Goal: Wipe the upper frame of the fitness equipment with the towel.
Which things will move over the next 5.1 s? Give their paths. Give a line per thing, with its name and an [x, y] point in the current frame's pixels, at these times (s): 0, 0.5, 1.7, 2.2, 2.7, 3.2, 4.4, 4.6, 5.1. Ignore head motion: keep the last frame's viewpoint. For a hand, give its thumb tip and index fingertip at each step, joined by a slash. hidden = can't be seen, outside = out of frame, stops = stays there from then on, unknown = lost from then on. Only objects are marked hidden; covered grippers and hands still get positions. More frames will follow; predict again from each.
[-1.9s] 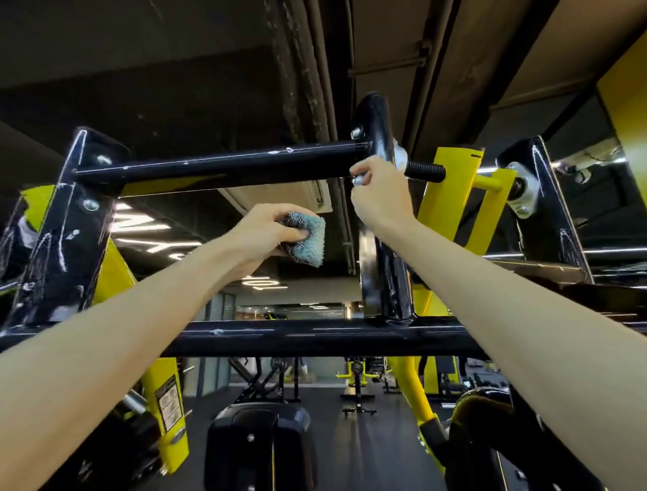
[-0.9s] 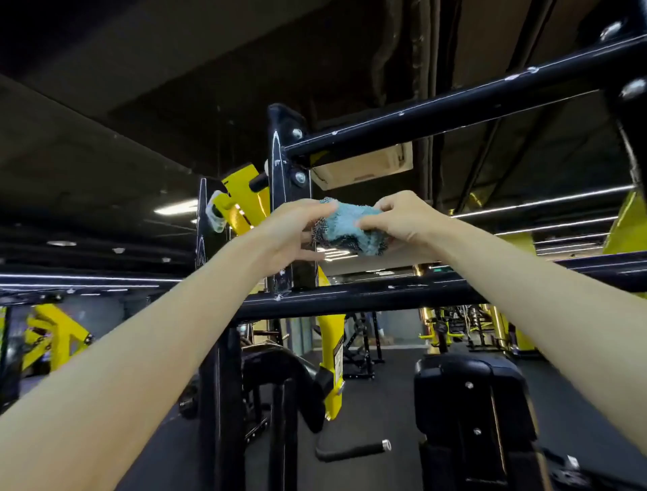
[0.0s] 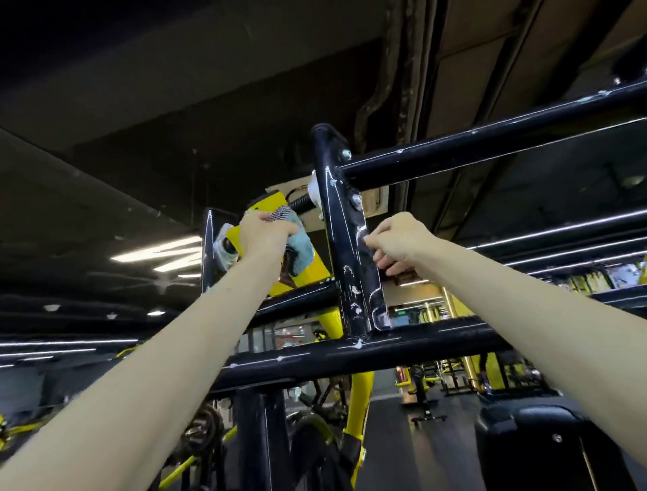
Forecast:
blue and grey towel: [293, 241] [339, 222] [322, 128] [328, 155] [335, 185] [331, 180] [354, 235] [369, 285] [368, 286]
left hand: [295, 226]/[279, 216] [339, 231]/[344, 212] [316, 128]/[319, 126] unknown
right hand: [365, 238]/[366, 245] [357, 222]/[359, 219] [325, 210]/[341, 212] [324, 211]/[341, 217] [331, 243]/[364, 227] [330, 238]/[371, 217] [375, 279]/[365, 254] [388, 288]/[368, 270] [396, 313]/[388, 314]

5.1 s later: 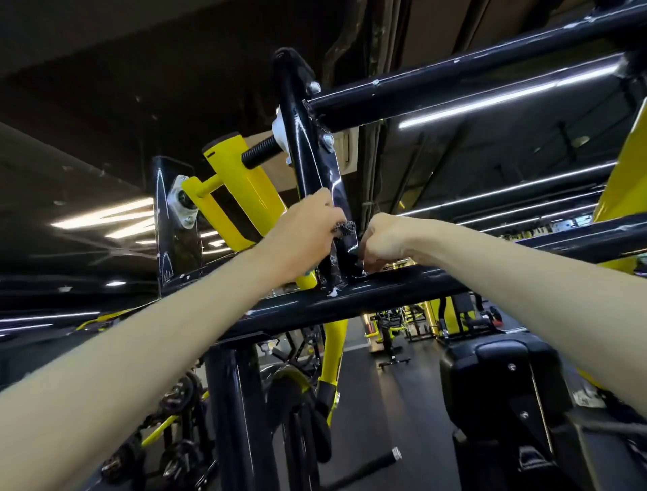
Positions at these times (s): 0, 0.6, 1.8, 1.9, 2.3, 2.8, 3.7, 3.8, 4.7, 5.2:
blue and grey towel: [343, 234] [336, 228] [338, 207] [337, 209] [337, 177] [351, 199] [347, 203] [346, 204] [354, 197] [360, 210]
left hand: [334, 227]/[342, 220] [330, 232]/[337, 220] [334, 202]/[343, 200] [325, 199]/[350, 200] [323, 162]/[345, 164] [342, 183]/[362, 177] [332, 189]/[346, 181] [333, 189]/[346, 182] [344, 188]/[345, 189] [356, 198]/[354, 199]
right hand: [372, 261]/[363, 263] [369, 266]/[359, 264] [355, 196]/[350, 199] [361, 201]/[358, 204] [296, 220]/[341, 215] [298, 225]/[341, 217] [300, 227]/[339, 220] [302, 226]/[341, 219] [349, 197]/[347, 218] [386, 215]/[375, 213]

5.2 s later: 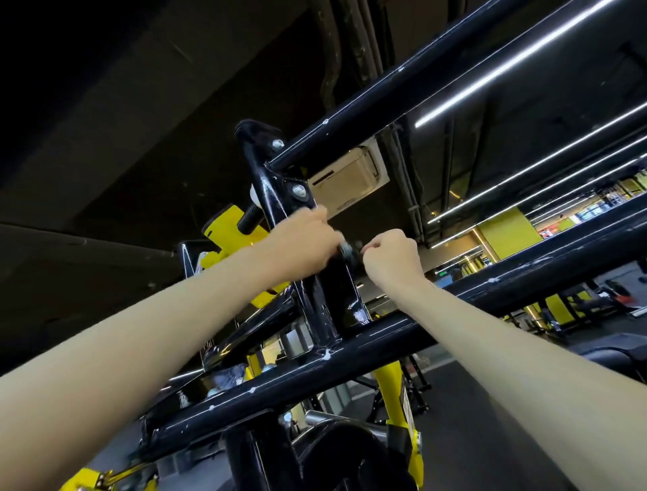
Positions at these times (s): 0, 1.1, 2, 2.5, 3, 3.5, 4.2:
blue and grey towel: [347, 251] [356, 315] [352, 247] [318, 256] [306, 256] [348, 252] [284, 241]
left hand: [338, 241]/[339, 241] [346, 311]/[367, 301] [334, 234]/[344, 232] [322, 247]/[333, 248] [291, 226]/[302, 234] [333, 278]/[312, 206] [267, 235]/[263, 236]
right hand: [375, 249]/[366, 248] [377, 257]/[371, 265] [365, 270]/[353, 268] [374, 238]/[356, 238] [306, 235]/[310, 239] [301, 238]/[321, 247] [296, 236]/[314, 233]

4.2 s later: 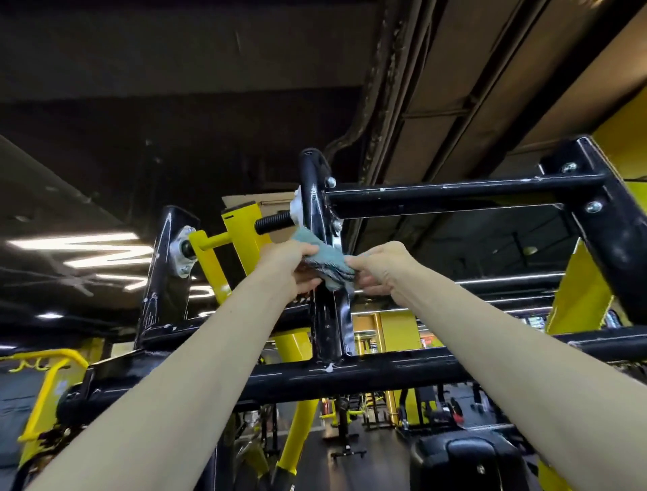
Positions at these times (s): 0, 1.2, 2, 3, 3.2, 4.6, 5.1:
blue and grey towel: [327, 260] [327, 158] [330, 197] [338, 225] [344, 277] [141, 350] outside
left hand: [317, 249]/[307, 247] [344, 166]/[332, 169] [335, 203]/[323, 204] [344, 226]/[339, 215] [343, 282]/[340, 274] [126, 327]/[134, 328] outside
right hand: [342, 261]/[351, 266] [302, 235]/[318, 231] [329, 235]/[341, 241] [338, 274]/[343, 281] [354, 292]/[344, 289] [131, 357]/[151, 345] outside/[16, 362]

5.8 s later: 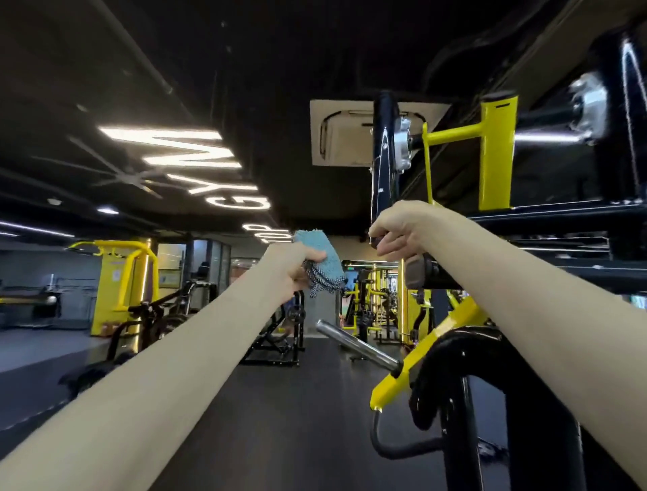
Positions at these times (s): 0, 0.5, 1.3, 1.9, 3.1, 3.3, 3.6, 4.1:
blue and grey towel: [319, 259] [348, 228] [385, 200] [386, 182] [386, 167] [388, 146] [390, 167] [394, 137]
left hand: [326, 261]/[318, 252] [350, 223]/[344, 219] [369, 200]/[385, 193] [369, 187]/[383, 176] [369, 168]/[384, 157] [375, 142]/[388, 131] [381, 166]/[391, 161] [380, 134]/[392, 124]
right hand: [371, 234]/[379, 234] [391, 221]/[394, 214] [401, 213]/[407, 206] [400, 213]/[404, 203] [399, 178]/[396, 182] [403, 179]/[399, 180] [399, 180]/[398, 180] [394, 181]/[396, 179]

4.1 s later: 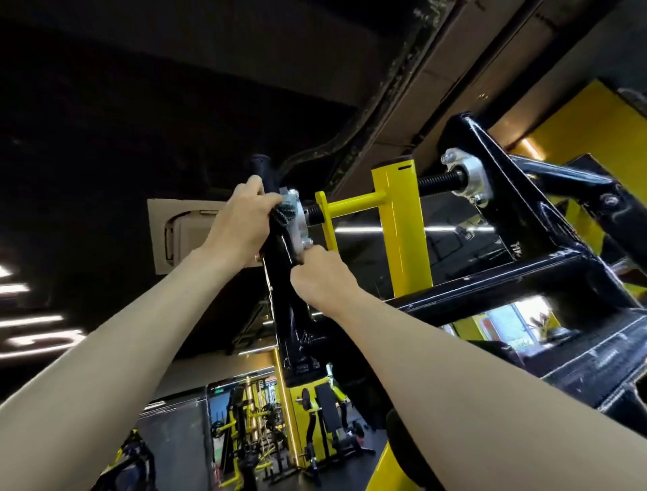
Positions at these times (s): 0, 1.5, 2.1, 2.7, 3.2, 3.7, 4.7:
blue and grey towel: [284, 210] [273, 195] [275, 197] [267, 159] [289, 270] [274, 277] [272, 272]
left hand: [265, 206]/[278, 193] [254, 191]/[272, 178] [258, 192]/[277, 184] [247, 161]/[259, 146] [261, 280]/[286, 260] [256, 306]/[274, 269] [258, 298]/[268, 276]
right hand: [301, 268]/[300, 265] [284, 255]/[291, 276] [286, 254]/[291, 276] [303, 264]/[294, 275] [310, 246]/[299, 263] [296, 224]/[284, 274] [295, 250]/[297, 272]

